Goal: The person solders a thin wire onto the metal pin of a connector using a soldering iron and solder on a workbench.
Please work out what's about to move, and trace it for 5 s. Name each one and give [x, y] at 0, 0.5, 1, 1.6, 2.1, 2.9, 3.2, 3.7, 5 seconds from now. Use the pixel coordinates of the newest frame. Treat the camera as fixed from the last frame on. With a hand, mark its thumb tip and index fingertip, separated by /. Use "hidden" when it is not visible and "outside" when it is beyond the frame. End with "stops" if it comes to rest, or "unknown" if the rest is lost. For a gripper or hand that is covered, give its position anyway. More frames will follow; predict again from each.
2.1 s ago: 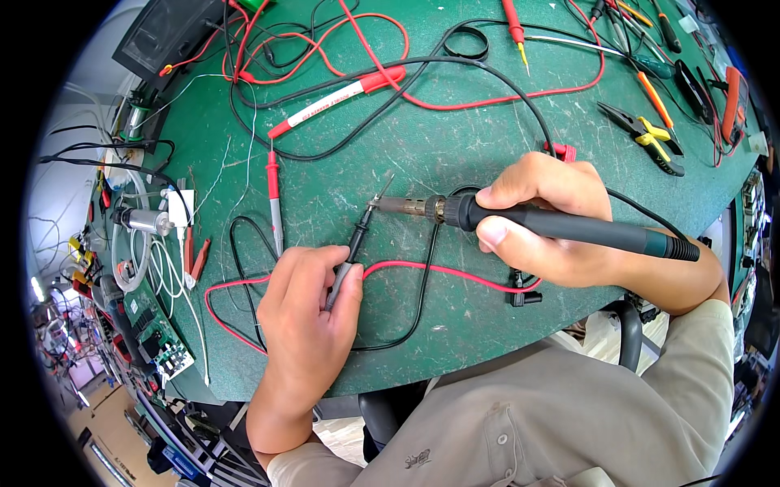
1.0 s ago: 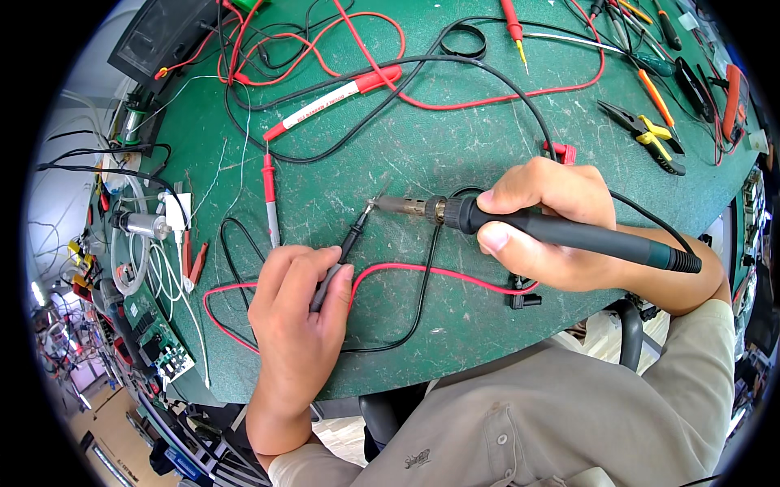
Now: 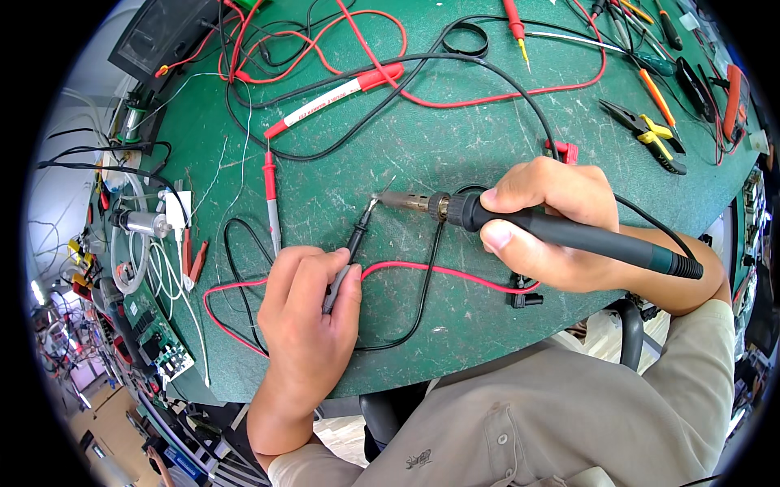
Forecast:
soldering iron: [539, 226] [537, 230] [538, 230] [538, 230] [538, 230] [546, 203] [540, 214] stops
left hand: [348, 273]/[340, 261] [347, 272]/[344, 260] [346, 270]/[340, 256] [342, 268]/[333, 253] [344, 271]/[334, 250] [337, 262]/[327, 248] [346, 268]/[337, 247] unknown
right hand: [487, 238]/[498, 207] [487, 238]/[497, 207] [485, 236]/[498, 207] [487, 236]/[502, 213] [490, 237]/[497, 205] [519, 214]/[519, 180] [511, 220]/[511, 195] stops

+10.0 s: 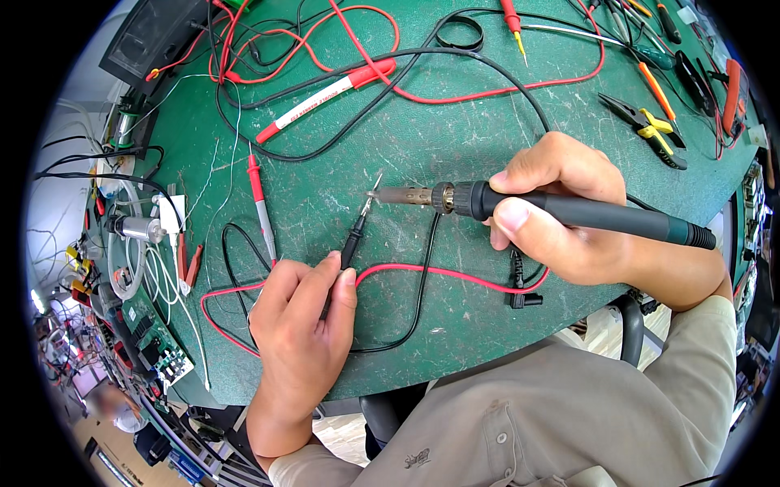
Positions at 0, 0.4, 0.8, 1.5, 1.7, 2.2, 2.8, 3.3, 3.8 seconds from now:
soldering iron: [541, 208] [549, 191] [550, 174] [575, 163] stops
black test probe with metal pin: [349, 248] [346, 249] [339, 254] [320, 267] [297, 277] [281, 269] [253, 261] stops
left hand: [347, 278]/[334, 258] [346, 280]/[333, 259] [341, 282]/[327, 262] [335, 287]/[307, 283] [320, 296]/[284, 296] [305, 293]/[269, 287] [269, 304]/[268, 272] [270, 301]/[270, 271] [284, 300]/[270, 279]
right hand: [503, 212]/[505, 190] [525, 198]/[519, 167] [554, 183]/[542, 145] [576, 172]/[566, 138] [567, 170]/[559, 140] [559, 167]/[553, 143] stops

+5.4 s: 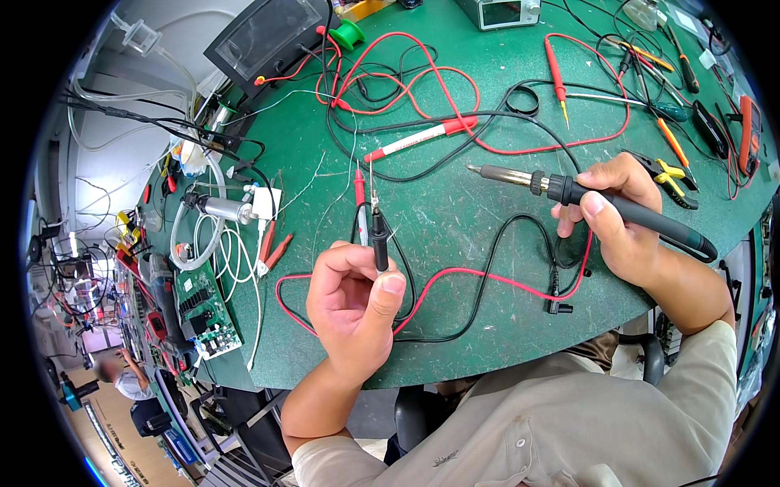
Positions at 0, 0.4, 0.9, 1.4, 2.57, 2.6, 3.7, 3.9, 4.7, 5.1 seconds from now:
soldering iron: [592, 198] [593, 198] [603, 190] [602, 187] [617, 161] [617, 158] [632, 165] [635, 164] [638, 159] [647, 149]
black test probe with metal pin: [380, 250] [375, 249] [415, 252] [421, 244] [351, 183] [357, 186] [402, 190] [409, 177] [412, 191] [426, 227]
left hand: [391, 276]/[374, 263] [389, 274]/[371, 261] [417, 277]/[395, 260] [410, 255]/[405, 250] [376, 207]/[366, 195] [385, 208]/[373, 196] [422, 212]/[418, 192] [420, 199]/[426, 172] [422, 216]/[432, 189] [422, 243]/[417, 227]
right hand: [585, 200]/[583, 185] [584, 201]/[583, 186] [586, 192]/[586, 176] [593, 187]/[588, 167] [590, 148]/[588, 145] [592, 146]/[589, 144] [604, 147]/[601, 145] [611, 146]/[606, 144] [616, 145]/[611, 140] [629, 130]/[621, 131]

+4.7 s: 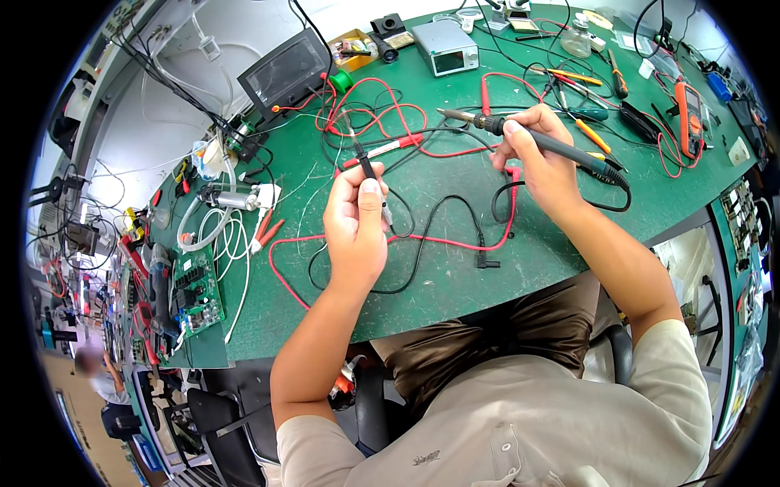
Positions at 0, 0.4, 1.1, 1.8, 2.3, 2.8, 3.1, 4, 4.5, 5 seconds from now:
soldering iron: [531, 135] [539, 127] [522, 143] [519, 146] [524, 145] [524, 146] [524, 145] [526, 137] stops
black test probe with metal pin: [367, 167] [379, 202] [398, 228] [379, 226] [385, 222] [385, 223] [386, 222] [361, 201] [357, 201] [388, 220]
left hand: [372, 180]/[381, 169] [376, 212]/[373, 202] [382, 244]/[386, 230] [370, 240]/[374, 220] [369, 242]/[378, 221] [368, 246]/[378, 222] [368, 241]/[379, 222] [369, 219]/[358, 204] [366, 217]/[353, 203] [381, 234]/[380, 226]

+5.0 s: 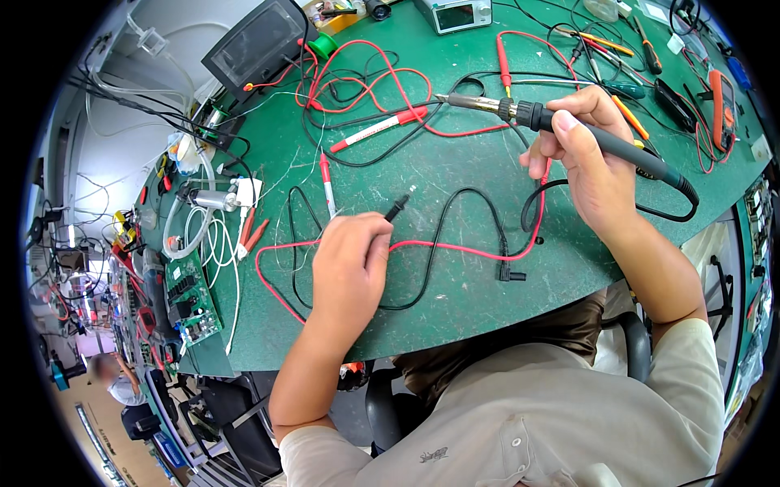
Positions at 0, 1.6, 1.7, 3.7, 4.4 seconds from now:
soldering iron: [569, 124] [564, 141] [556, 154] [520, 177] [520, 174]
left hand: [382, 235]/[380, 226] [376, 229]/[375, 229] [375, 229]/[374, 229] [379, 215]/[375, 213] [371, 219]/[369, 219]
right hand: [559, 115]/[552, 115] [547, 137]/[539, 128] [539, 148]/[534, 137] [471, 181]/[479, 183] [474, 173]/[486, 178]

